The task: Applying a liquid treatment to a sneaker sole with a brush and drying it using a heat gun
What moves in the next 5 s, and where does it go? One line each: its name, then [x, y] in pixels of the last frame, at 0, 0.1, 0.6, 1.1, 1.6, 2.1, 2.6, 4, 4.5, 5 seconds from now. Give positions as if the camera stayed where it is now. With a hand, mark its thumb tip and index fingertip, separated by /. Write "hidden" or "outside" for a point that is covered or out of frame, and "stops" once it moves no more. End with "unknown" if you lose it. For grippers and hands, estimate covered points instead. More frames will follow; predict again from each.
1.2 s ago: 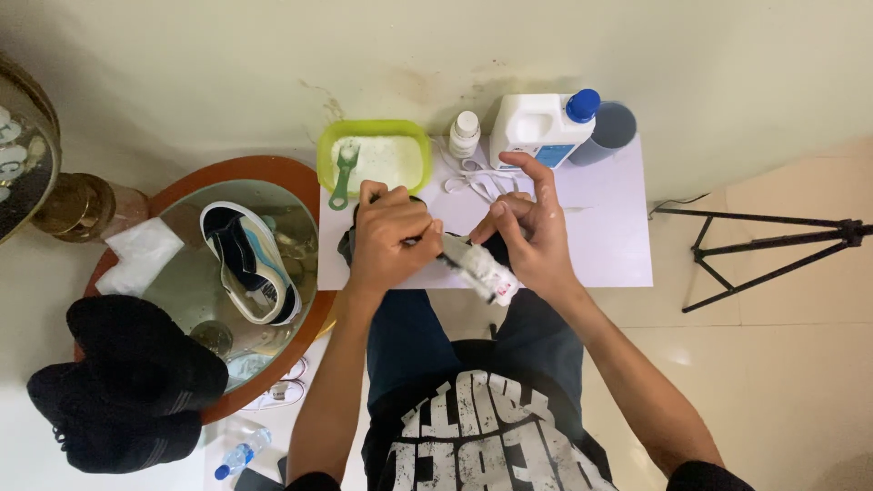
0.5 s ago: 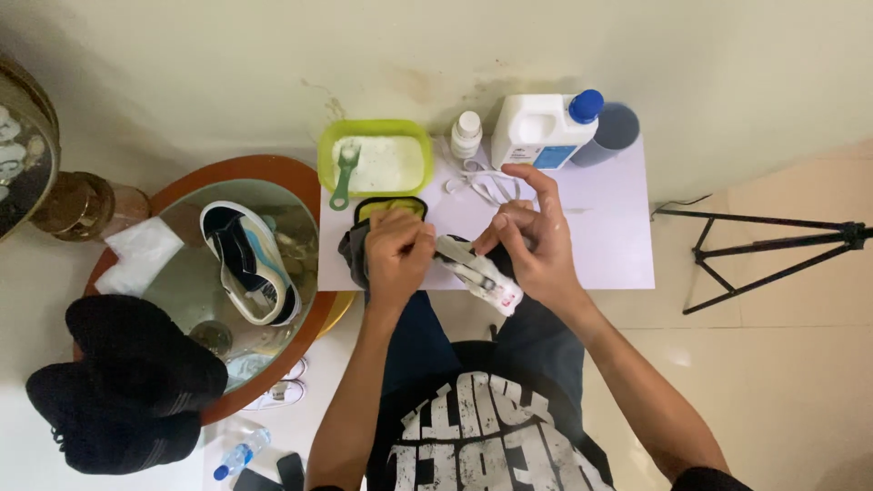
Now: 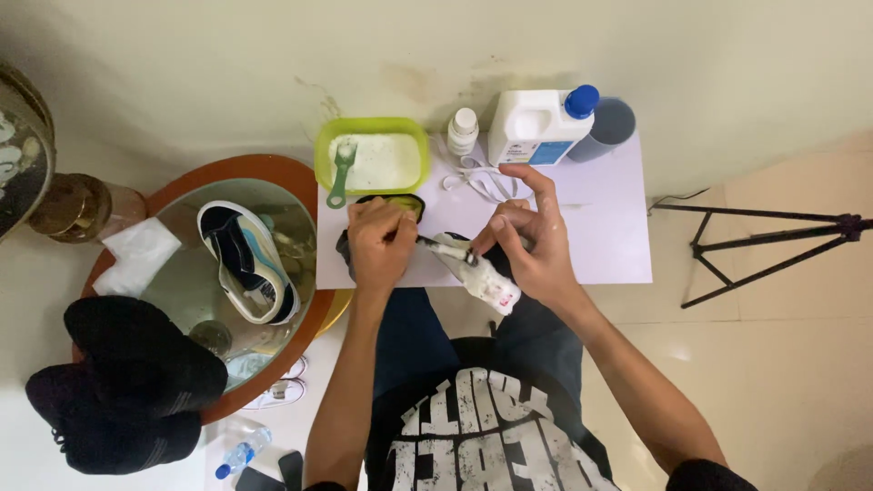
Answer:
black toothbrush: [436, 245] [457, 265] [447, 258] [439, 251] [465, 282] [459, 276] [447, 262] [436, 250] [459, 278] [377, 171]
left hand: [419, 215]/[405, 251] [438, 225]/[425, 258] [423, 223]/[418, 261] [419, 228]/[420, 254] [430, 236]/[415, 274] [422, 234]/[407, 270] [419, 221]/[404, 261] [408, 219]/[396, 256] [429, 229]/[415, 267] [347, 187]/[350, 202]
right hand: [494, 223]/[506, 170] [490, 225]/[500, 172] [498, 230]/[510, 180] [503, 233]/[517, 184] [506, 225]/[518, 178] [513, 217]/[526, 171] [512, 212]/[525, 167] [513, 214]/[527, 170] [511, 215]/[525, 172] [524, 209]/[539, 165]

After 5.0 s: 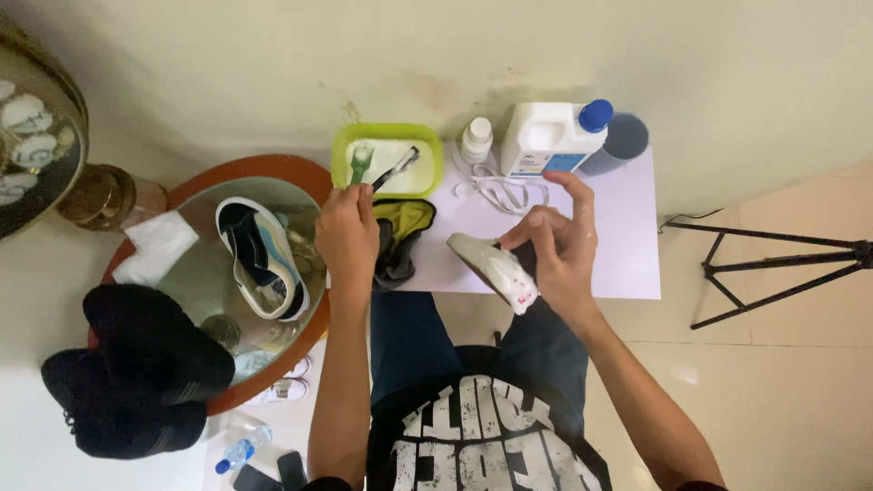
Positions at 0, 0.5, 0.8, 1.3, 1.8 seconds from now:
grey and yellow cloth: [396, 237] [396, 237] [396, 237] [398, 230] [430, 231]
left hand: [362, 185]/[364, 199] [393, 193]/[389, 175] [396, 219]/[376, 221] [407, 262]/[393, 239] [416, 250]/[422, 242]
right hand: [535, 213]/[552, 169] [529, 209]/[544, 167] [519, 213]/[535, 170] [505, 223]/[516, 178] [507, 222]/[516, 178]

